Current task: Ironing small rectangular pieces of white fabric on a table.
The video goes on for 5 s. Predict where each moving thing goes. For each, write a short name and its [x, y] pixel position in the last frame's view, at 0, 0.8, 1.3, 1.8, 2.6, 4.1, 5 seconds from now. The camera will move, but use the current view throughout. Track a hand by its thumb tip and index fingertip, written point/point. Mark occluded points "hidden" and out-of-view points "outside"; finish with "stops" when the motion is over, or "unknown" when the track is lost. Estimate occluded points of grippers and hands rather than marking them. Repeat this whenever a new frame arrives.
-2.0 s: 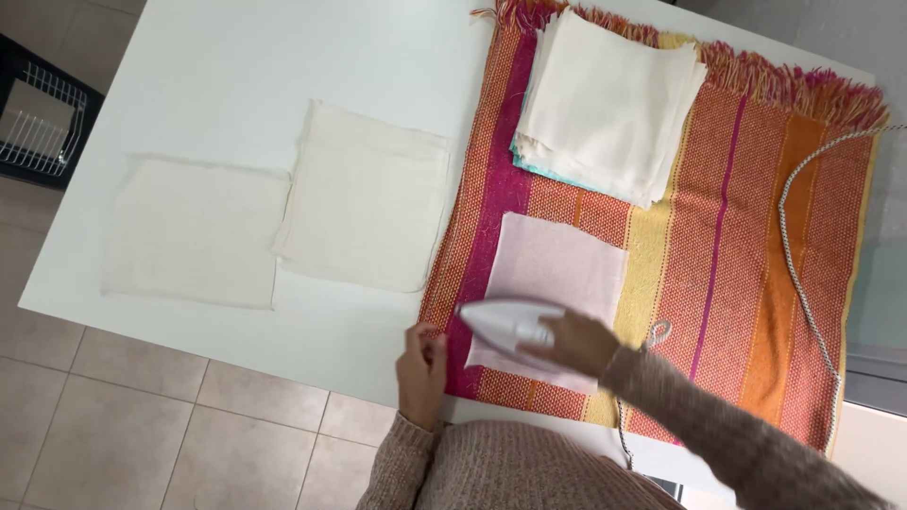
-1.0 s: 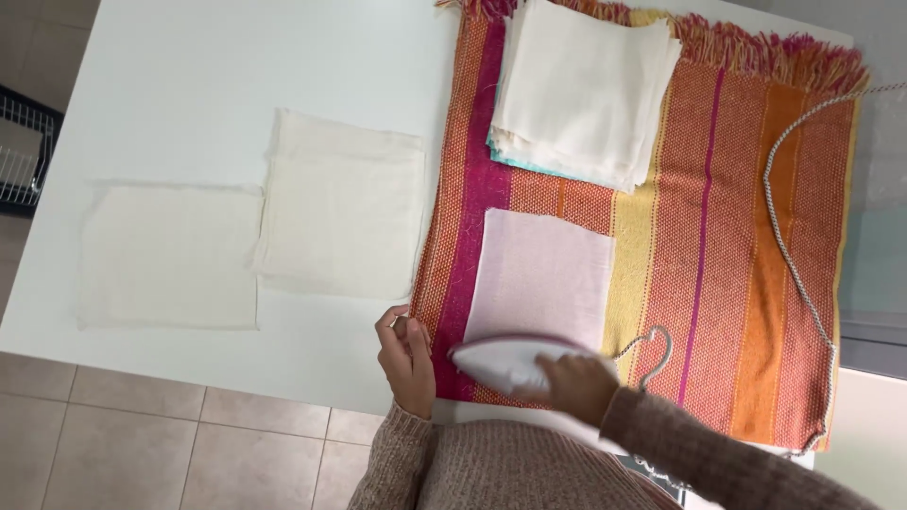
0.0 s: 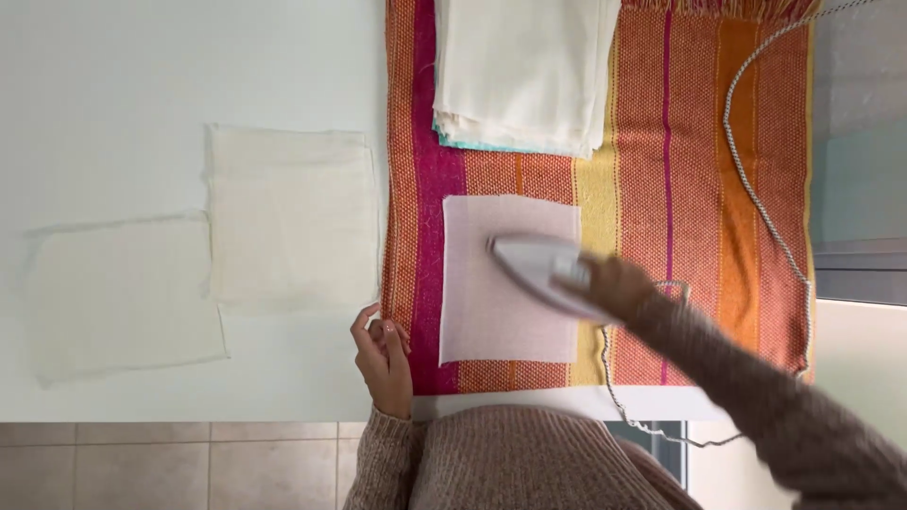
white and magenta iron: [556, 275] [502, 318] [671, 256] [723, 239] stops
thin white fabric square: [510, 280] [510, 280] [509, 277] [517, 276] [529, 283] [513, 274] [517, 274]
left hand: [385, 326]/[379, 309] [397, 251]/[388, 227] [458, 213]/[445, 181] [460, 199]/[459, 196] [527, 221]/[515, 196] [461, 196]/[462, 187] [454, 195]/[461, 189]
right hand: [557, 282]/[556, 275] [479, 348]/[502, 323] [648, 247]/[672, 259] [492, 197]/[491, 168] [553, 196]/[560, 188] [564, 210]/[574, 197] [573, 209]/[579, 204]

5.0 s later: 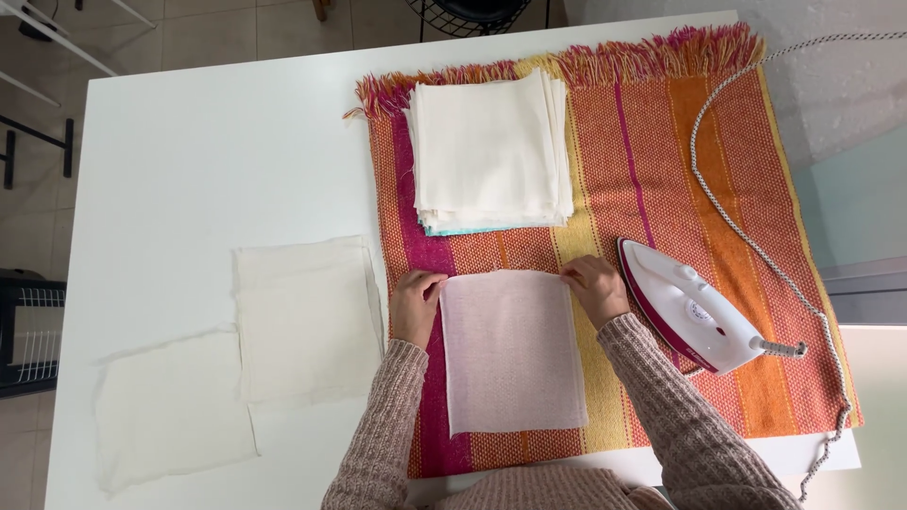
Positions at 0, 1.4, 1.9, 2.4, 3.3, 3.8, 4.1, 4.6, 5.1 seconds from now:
white and magenta iron: [686, 305] [686, 305] [686, 305] [644, 294] [585, 275] [551, 276] [529, 273] [494, 279] [482, 277]
left hand: [439, 287]/[444, 281] [529, 302]/[532, 296] [562, 323]/[557, 281] [559, 326]/[561, 287] [451, 287]/[459, 282] [440, 291]/[450, 286] [436, 294]/[447, 284] [412, 319]/[421, 291] [405, 330]/[406, 299]
right hand: [561, 278]/[566, 272] [578, 288]/[566, 279] [653, 262]/[692, 241] [634, 301]/[649, 271] [575, 289]/[593, 267] [538, 286]/[559, 265] [516, 285]/[539, 264] [479, 290]/[499, 263] [461, 286]/[480, 258]

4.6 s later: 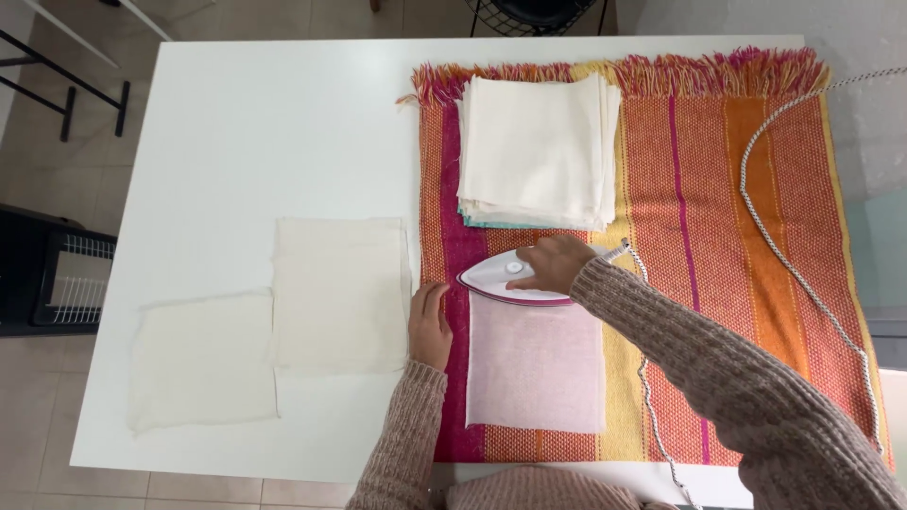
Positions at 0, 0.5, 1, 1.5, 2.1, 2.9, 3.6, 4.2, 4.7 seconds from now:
white and magenta iron: [527, 276] [515, 272] [509, 270] [553, 286] [599, 299] [535, 289] [691, 303] [710, 317] [710, 317]
left hand: [437, 307]/[450, 281] [431, 317]/[436, 286] [431, 327]/[434, 290] [465, 316]/[458, 281] [465, 314]/[462, 280] [465, 314]/[458, 280] [480, 307]/[478, 275] [488, 295]/[477, 285] [479, 288]/[480, 286]
right hand: [509, 287]/[530, 262] [491, 280]/[512, 256] [488, 282]/[504, 254] [531, 290]/[555, 269] [583, 304]/[607, 282] [518, 296]/[542, 271] [672, 291]/[701, 279] [582, 298]/[586, 279] [595, 296]/[596, 288]

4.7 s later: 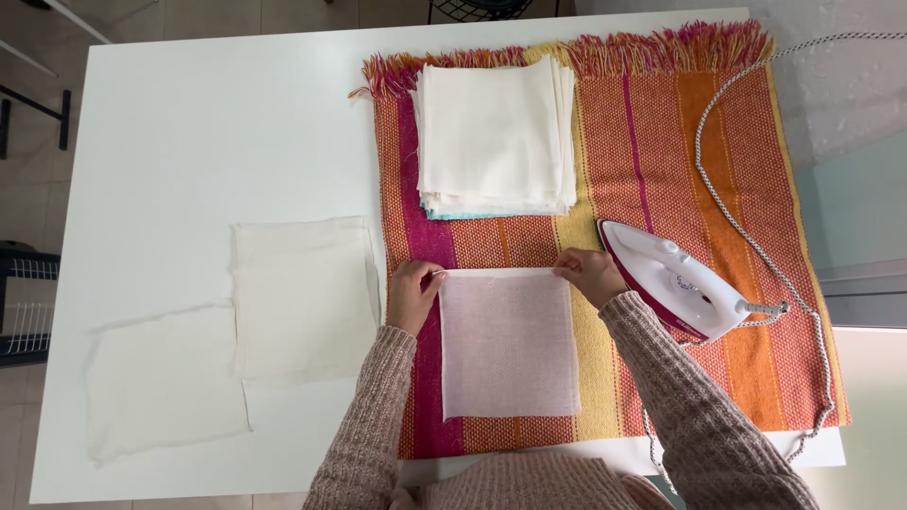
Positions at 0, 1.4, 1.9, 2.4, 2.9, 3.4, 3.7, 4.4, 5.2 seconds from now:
white and magenta iron: [670, 279] [670, 279] [670, 279] [670, 279] [670, 279] [670, 279] [659, 276] [622, 413] [580, 408]
left hand: [442, 275]/[443, 273] [452, 417]/[446, 403] [448, 417]/[450, 413] [451, 407]/[441, 407] [548, 453]/[563, 415] [553, 450]/[563, 406] [551, 449]/[561, 409] [532, 430]/[532, 417] [453, 401]/[451, 397]
right hand: [558, 275]/[559, 267] [571, 424]/[569, 409] [576, 414]/[580, 408] [576, 402]/[584, 401] [574, 396]/[582, 395] [720, 336]/[741, 331] [639, 279]/[673, 265] [623, 440]/[639, 413] [572, 436]/[592, 412]

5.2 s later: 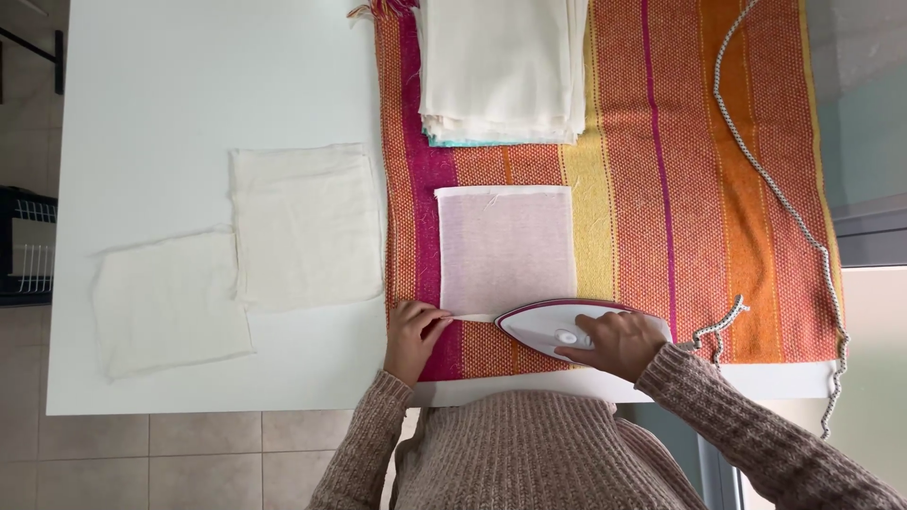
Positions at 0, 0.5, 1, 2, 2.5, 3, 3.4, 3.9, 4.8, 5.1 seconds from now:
white and magenta iron: [574, 331] [563, 331] [546, 325] [490, 328] [493, 331] [587, 332] [525, 334] [484, 319] [673, 275] [600, 235]
left hand: [448, 319]/[447, 315] [446, 321]/[436, 320] [444, 316]/[433, 316] [387, 342]/[381, 310] [410, 341]/[421, 321] [450, 351]/[451, 323] [412, 345]/[409, 315] [398, 349]/[394, 315] [453, 290]/[448, 280] [446, 198]/[441, 204]
right hand: [564, 350]/[585, 329] [552, 347]/[575, 329] [534, 341]/[557, 322] [481, 340]/[501, 315] [490, 342]/[513, 316] [589, 341]/[613, 317] [529, 350]/[547, 322] [483, 334]/[504, 307] [672, 256]/[700, 275] [587, 230]/[613, 226]

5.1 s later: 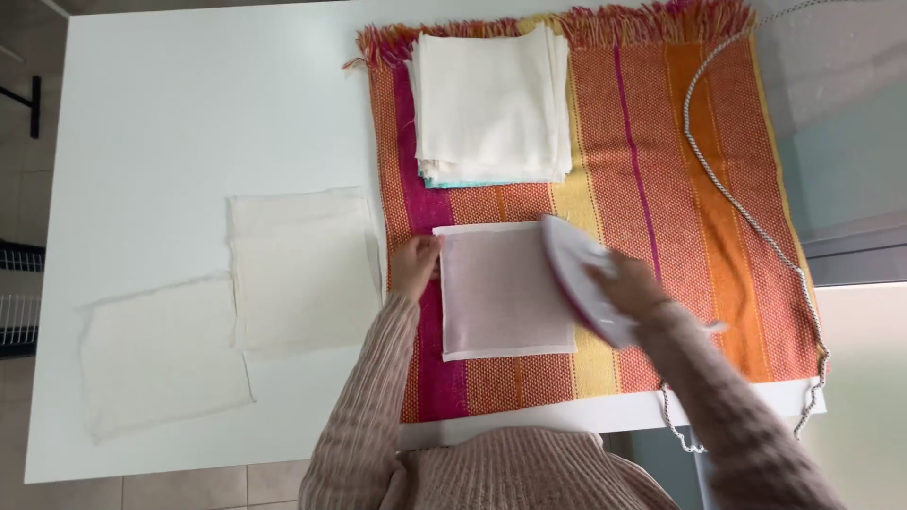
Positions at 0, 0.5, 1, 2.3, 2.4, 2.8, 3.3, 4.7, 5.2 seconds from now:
white and magenta iron: [590, 279] [587, 260] [640, 242] [640, 242] [640, 242] [640, 242] [623, 237] [439, 256] [521, 315]
thin white fabric square: [506, 290] [508, 291] [510, 288] [508, 330] [501, 336] [493, 307] stops
left hand: [441, 244]/[436, 250] [446, 229]/[439, 235] [464, 243]/[463, 233] [427, 309]/[430, 299] [429, 291]/[430, 284] [431, 252]/[425, 250] [441, 315]/[440, 330] [440, 345]/[446, 350] [439, 344]/[445, 351]
right hand: [575, 273]/[599, 269] [573, 245]/[593, 247] [473, 250]/[476, 218] [585, 296]/[586, 288] [573, 285]/[576, 277] [538, 246]/[547, 239] [623, 230]/[637, 252] [430, 243]/[460, 237] [519, 302]/[537, 300]

